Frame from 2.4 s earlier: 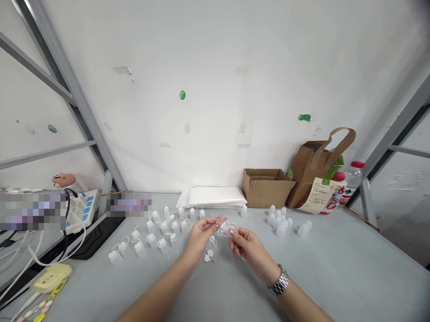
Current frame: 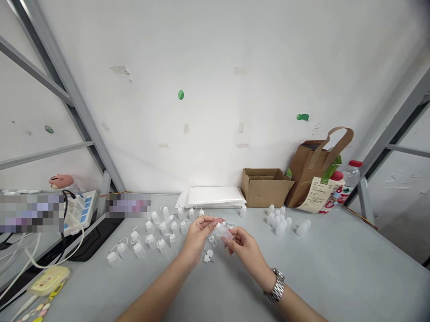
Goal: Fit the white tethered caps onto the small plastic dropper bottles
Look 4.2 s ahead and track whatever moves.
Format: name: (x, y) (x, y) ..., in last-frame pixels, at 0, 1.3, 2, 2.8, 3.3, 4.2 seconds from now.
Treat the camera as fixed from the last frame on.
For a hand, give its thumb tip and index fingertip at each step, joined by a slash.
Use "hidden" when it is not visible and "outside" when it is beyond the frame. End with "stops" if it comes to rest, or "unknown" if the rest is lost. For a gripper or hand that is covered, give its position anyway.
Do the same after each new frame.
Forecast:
small translucent dropper bottle: (225, 234) (226, 236) (226, 236) (227, 237) (227, 233) (226, 208)
white tethered cap: (218, 228) (216, 228) (216, 230) (218, 231) (219, 227) (228, 203)
left hand: (218, 221)/(216, 222) (211, 216)/(214, 208) (212, 215)/(215, 208) (215, 218)/(221, 213) (214, 216)/(217, 208) (216, 237)/(217, 229)
right hand: (224, 235)/(225, 237) (226, 240)/(225, 237) (226, 241)/(225, 240) (229, 240)/(227, 238) (229, 237)/(228, 239) (223, 211)/(227, 215)

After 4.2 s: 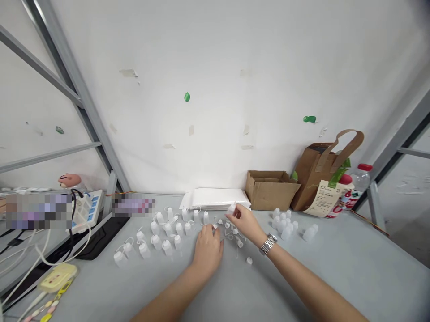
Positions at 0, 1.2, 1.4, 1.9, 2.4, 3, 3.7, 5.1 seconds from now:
small translucent dropper bottle: (231, 210) (212, 216) stops
white tethered cap: (233, 206) (211, 210) stops
small translucent dropper bottle: (287, 233) (286, 229) (289, 233) (276, 235) (246, 214) (231, 232) (230, 236) (230, 232)
left hand: (220, 239)/(221, 231) (217, 239)/(217, 236) (218, 241)/(221, 241) (218, 240)/(222, 238) (226, 236)/(229, 237) (226, 224)/(223, 227) (226, 227)/(231, 226) (222, 229)/(233, 228)
right hand: (228, 214)/(232, 218) (280, 228)/(283, 224) (284, 230)/(291, 228) (275, 236)/(276, 235) (244, 213)/(244, 217) (232, 237)/(229, 236) (227, 240)/(229, 240) (230, 235)/(231, 247)

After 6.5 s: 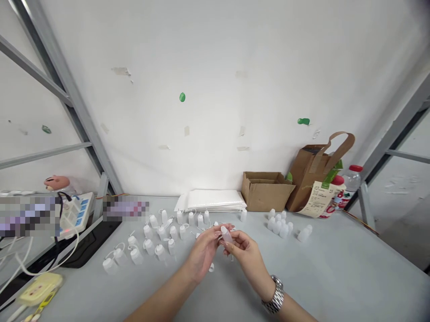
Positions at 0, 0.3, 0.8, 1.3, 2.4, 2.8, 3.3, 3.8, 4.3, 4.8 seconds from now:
small translucent dropper bottle: (227, 236) (227, 238) (227, 242) (226, 238) (227, 239) (226, 239) (226, 241) (227, 237) (224, 234) (235, 224)
white tethered cap: (222, 231) (224, 231) (222, 233) (221, 230) (224, 231) (224, 230) (223, 233) (225, 229) (221, 227) (232, 217)
left hand: (222, 231)/(231, 224) (223, 233)/(230, 227) (225, 233)/(231, 228) (220, 233)/(230, 221) (220, 233)/(232, 224) (220, 232)/(233, 225) (226, 236)/(235, 228) (232, 242)/(234, 222) (227, 233)/(226, 225) (212, 246)/(203, 250)
right hand: (222, 240)/(223, 239) (222, 242)/(223, 242) (222, 244)/(225, 245) (223, 243)/(224, 243) (222, 244)/(229, 237) (221, 245)/(228, 239) (219, 247)/(226, 238) (220, 244)/(225, 234) (225, 240)/(231, 226) (235, 228)/(241, 216)

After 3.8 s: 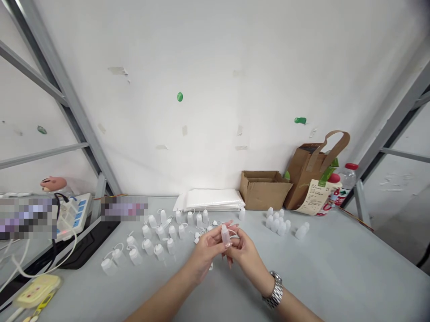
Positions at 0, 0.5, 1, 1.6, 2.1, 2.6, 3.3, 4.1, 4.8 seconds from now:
small translucent dropper bottle: (226, 236) (223, 233) (233, 223) (208, 274) (212, 261) (219, 253) (223, 241) stops
white tethered cap: (224, 228) (219, 226) (230, 216) hidden hidden hidden hidden hidden hidden
white tethered cap: hidden hidden hidden hidden hidden (206, 235) (211, 233) (218, 230) (218, 231)
left hand: (230, 241)/(232, 221) (225, 231)/(224, 224) (211, 245)/(201, 249) (209, 247)/(202, 252) (204, 241)/(202, 244) (205, 236)/(204, 237) (211, 236)/(208, 233) (217, 225)/(220, 223) (218, 225)/(223, 227)
right hand: (219, 243)/(223, 233) (223, 239)/(229, 224) (233, 227)/(239, 215) (215, 282)/(213, 275) (217, 267)/(216, 265) (226, 257)/(222, 257) (229, 248)/(227, 246) (225, 242)/(225, 240) (225, 244)/(226, 243)

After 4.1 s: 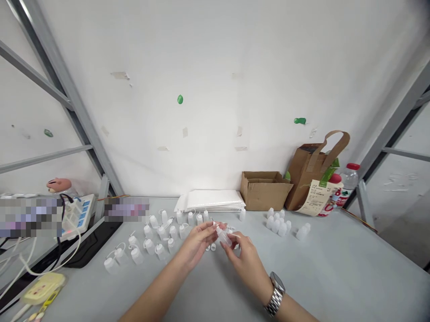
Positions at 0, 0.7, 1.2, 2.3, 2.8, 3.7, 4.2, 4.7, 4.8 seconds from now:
small translucent dropper bottle: (224, 238) (225, 239) (224, 238) (227, 236) (226, 236) (226, 235) (232, 228) (228, 235) (227, 236)
white tethered cap: (218, 230) (218, 231) (219, 231) (220, 230) (220, 230) (220, 229) (225, 221) (221, 231) (220, 233)
right hand: (225, 242)/(225, 240) (225, 244)/(226, 243) (227, 232)/(223, 244) (231, 229)/(224, 249) (230, 229)/(222, 248) (231, 231)/(225, 247) (240, 222)/(230, 239) (233, 228)/(233, 246) (231, 231)/(234, 248)

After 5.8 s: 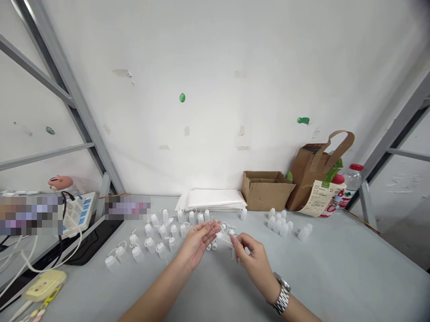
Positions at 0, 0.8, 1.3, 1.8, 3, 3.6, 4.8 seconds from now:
small translucent dropper bottle: (226, 239) (231, 231) (230, 232) (232, 233) stops
white tethered cap: (219, 234) (225, 226) (224, 227) (225, 228) stops
left hand: (213, 223)/(214, 222) (216, 222)/(214, 217) (212, 220)/(212, 217) (213, 222)/(209, 219) (214, 225)/(212, 223) (220, 228)/(215, 224) (217, 225)/(214, 223)
right hand: (231, 236)/(236, 254) (237, 232)/(239, 245) (237, 232)/(238, 246) (239, 236)/(239, 248) stops

